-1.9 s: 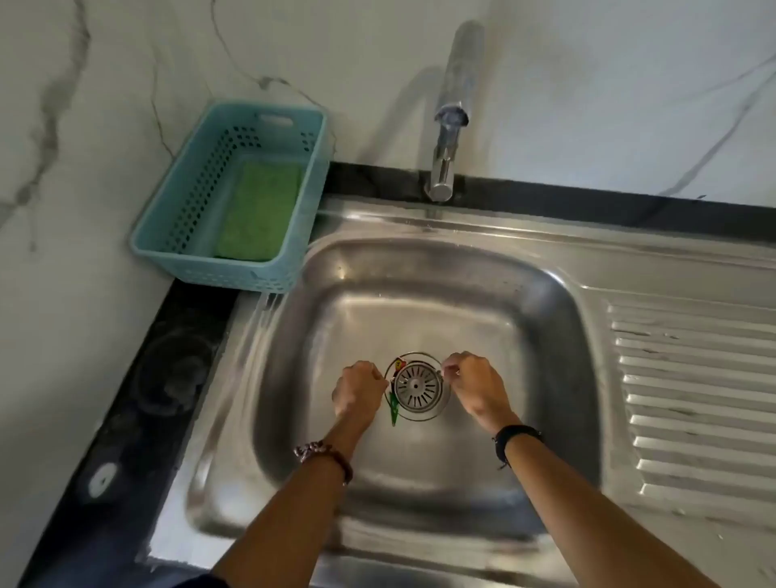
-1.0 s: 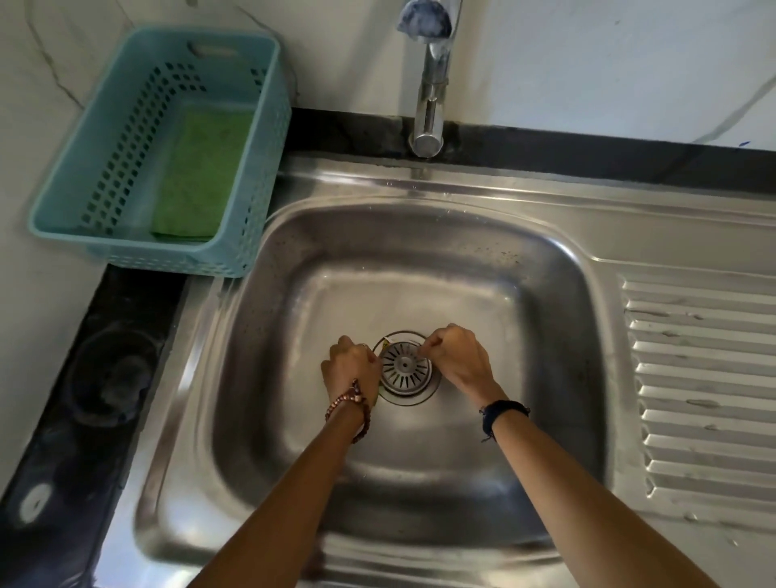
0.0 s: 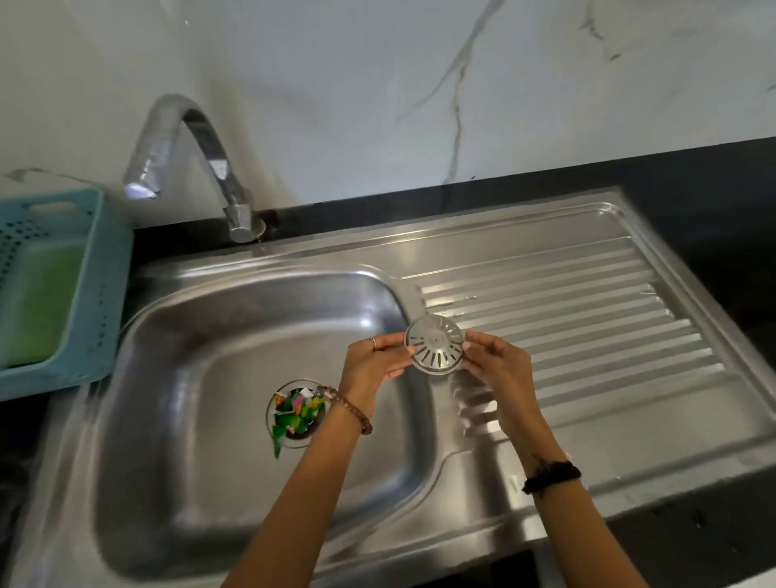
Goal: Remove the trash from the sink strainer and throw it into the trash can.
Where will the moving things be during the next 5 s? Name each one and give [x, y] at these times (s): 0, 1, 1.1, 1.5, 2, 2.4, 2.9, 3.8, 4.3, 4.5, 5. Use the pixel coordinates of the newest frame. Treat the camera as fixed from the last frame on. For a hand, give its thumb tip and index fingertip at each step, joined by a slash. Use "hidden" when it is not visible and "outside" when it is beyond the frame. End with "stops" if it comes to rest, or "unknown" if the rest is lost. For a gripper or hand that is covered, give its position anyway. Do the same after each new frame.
round metal sink strainer: [434, 343] [446, 337] stops
large green wrapper: [298, 422] [298, 422] [298, 422] [298, 422] [298, 422] [298, 422] [295, 422] [230, 444] outside outside outside
green and white wrapper scraps: [297, 399] [297, 399] [297, 399] [297, 399] [297, 399] [297, 399] [292, 401] [207, 446] outside outside outside
left hand: [414, 351]/[412, 339] [431, 343]/[423, 339] [427, 344]/[425, 342] [309, 397]/[310, 395] [281, 413]/[276, 397] [276, 404]/[280, 404] [284, 408]/[286, 410] [188, 451]/[174, 455] outside outside outside
right hand: [465, 346]/[463, 335] [478, 328]/[475, 317] [475, 325]/[476, 314] [320, 383]/[315, 373] [312, 395]/[304, 384] [313, 399]/[311, 395] [300, 400]/[294, 400] [203, 421]/[208, 407] outside outside outside

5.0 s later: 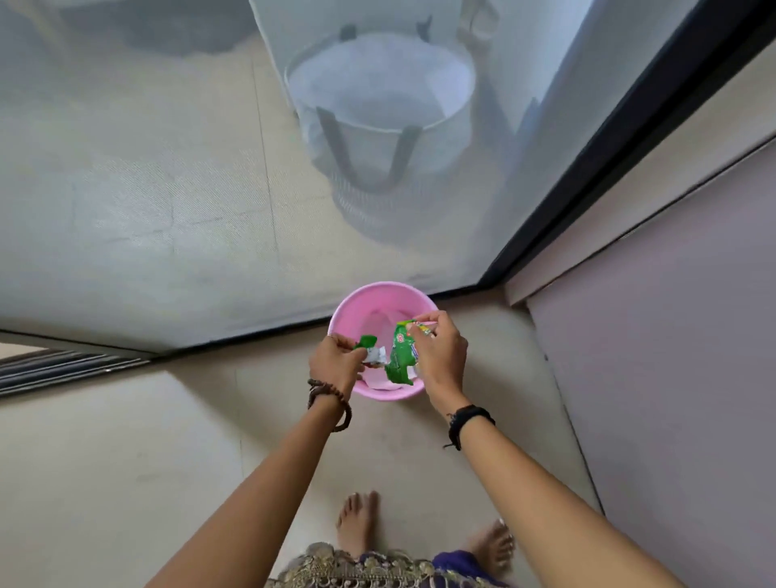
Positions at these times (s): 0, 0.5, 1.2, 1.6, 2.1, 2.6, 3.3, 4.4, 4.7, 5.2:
thin green wrapper strip: outside outside outside outside outside outside hidden [375, 362] stops
right hand: [411, 325]/[415, 323] [410, 328]/[401, 334] unknown

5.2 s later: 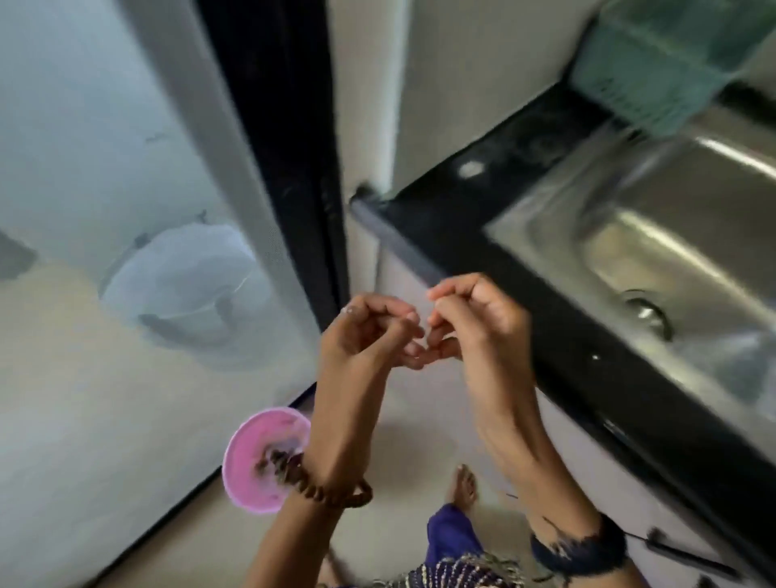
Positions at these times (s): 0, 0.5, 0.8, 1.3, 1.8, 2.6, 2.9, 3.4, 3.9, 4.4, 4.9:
small green wrapper piece: [645, 331] [645, 331] [645, 331] [650, 327] [704, 283] [422, 332] [218, 440] [283, 455] [278, 448] hidden hidden
small red wrapper piece: hidden [642, 321] [642, 321] [658, 302] [675, 282] [393, 331] [183, 460] [252, 467] hidden hidden hidden
left hand: [414, 325]/[419, 322] [715, 259]/[717, 264] [654, 292]/[647, 296] [642, 309]/[630, 304] [683, 277]/[669, 279] [390, 336]/[392, 354] [169, 470]/[163, 490] [249, 468]/[250, 473] [255, 464]/[263, 467] [196, 439]/[198, 443] [719, 404]/[773, 423]
right hand: [431, 303]/[426, 305] [770, 273]/[769, 272] [690, 325]/[675, 326] [644, 319]/[653, 332] [707, 286]/[701, 286] [428, 324]/[438, 333] [234, 428]/[232, 436] [290, 445]/[291, 451] [287, 440]/[283, 444] [239, 412]/[229, 421] [774, 351]/outside

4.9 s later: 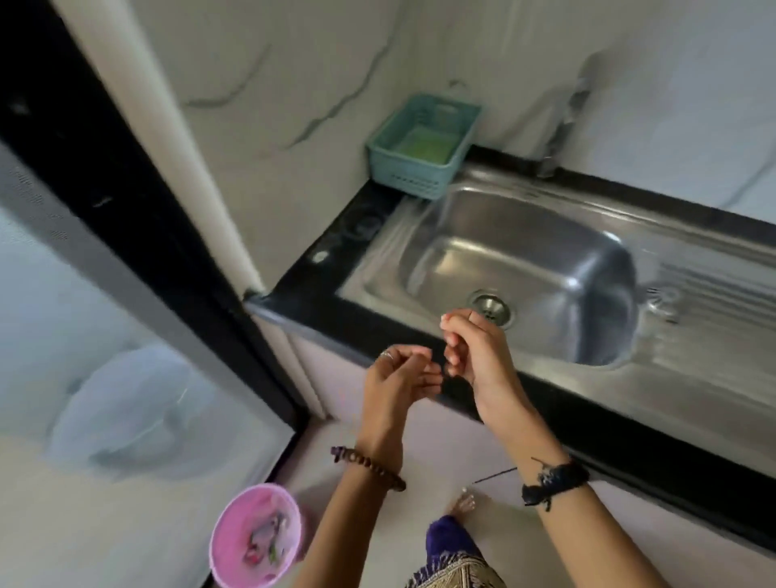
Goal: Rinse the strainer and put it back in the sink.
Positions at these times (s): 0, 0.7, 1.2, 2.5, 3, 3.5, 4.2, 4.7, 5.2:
round metal sink strainer: [661, 299] [661, 299] [672, 301] [463, 239] [481, 241] [496, 233] [496, 226] [504, 238] [505, 227]
left hand: [424, 356]/[435, 357] [624, 284]/[637, 282] [648, 289]/[638, 294] [454, 235]/[454, 229] [477, 236]/[476, 232] [492, 230]/[492, 226] [503, 233]/[511, 228] [503, 218]/[510, 226] [501, 214]/[511, 218]
right hand: [441, 323]/[445, 328] [668, 291]/[668, 289] [698, 297]/[701, 307] [553, 153]/[571, 136] [558, 152]/[568, 132] [550, 158]/[567, 131] [503, 219]/[496, 218] [496, 245]/[492, 237] [506, 229]/[510, 223]

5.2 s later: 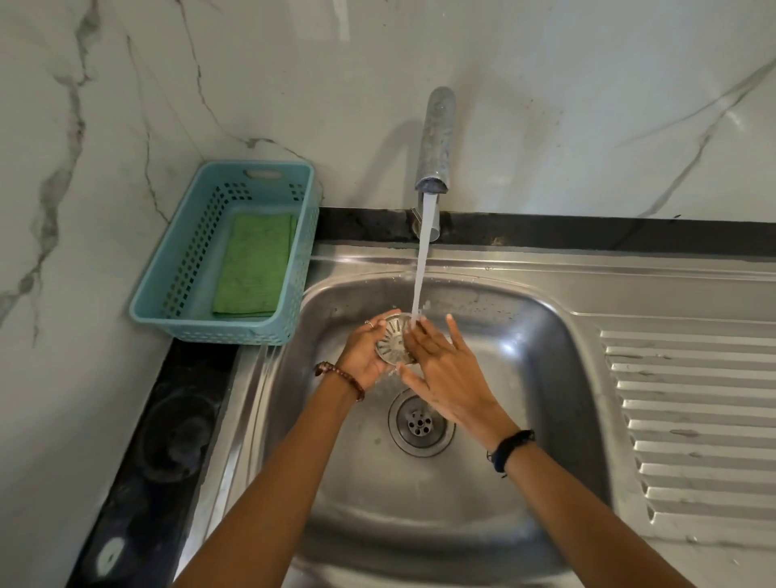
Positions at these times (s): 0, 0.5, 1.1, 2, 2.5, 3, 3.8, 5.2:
round metal sink strainer: [398, 341] [415, 342] [408, 349] [421, 336] [411, 346] [385, 357] [410, 348] [410, 352]
left hand: [387, 324]/[402, 316] [398, 326]/[415, 317] [390, 346]/[384, 345] [399, 327]/[399, 328] [395, 336]/[400, 336] [374, 361]/[378, 353] [396, 356]/[396, 346] [395, 359]/[392, 345]
right hand: [397, 365]/[403, 330] [403, 362]/[401, 351] [424, 341]/[430, 347] [436, 327]/[437, 323] [403, 337]/[402, 330] [410, 334]/[405, 330] [441, 204]/[434, 198] [436, 294]/[434, 285]

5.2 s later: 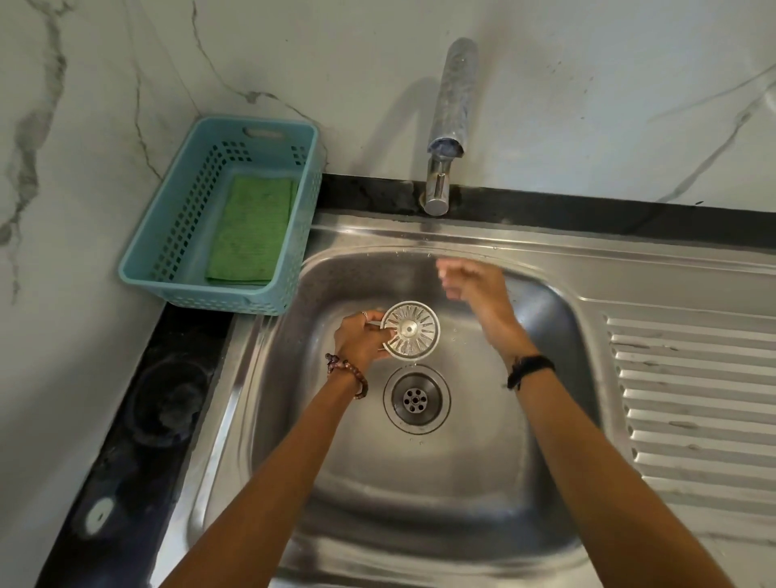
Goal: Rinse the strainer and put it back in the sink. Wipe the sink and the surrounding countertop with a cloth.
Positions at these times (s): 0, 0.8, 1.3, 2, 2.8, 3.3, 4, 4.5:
round metal sink strainer: [410, 330] [426, 387] [431, 382] [419, 375] [418, 398] [416, 397] [413, 404] [413, 404]
left hand: [394, 336]/[392, 321] [401, 375]/[398, 379] [397, 369]/[380, 390] [396, 366]/[393, 366] [390, 399]/[399, 393] [396, 392]/[400, 380] [380, 369]/[387, 369] [292, 275]/[298, 268]
right hand: [441, 272]/[438, 262] [448, 386]/[449, 376] [467, 383]/[464, 367] [438, 369]/[448, 368] [449, 398]/[443, 391] [434, 400]/[435, 384] [459, 364]/[452, 352] [313, 264]/[295, 258]

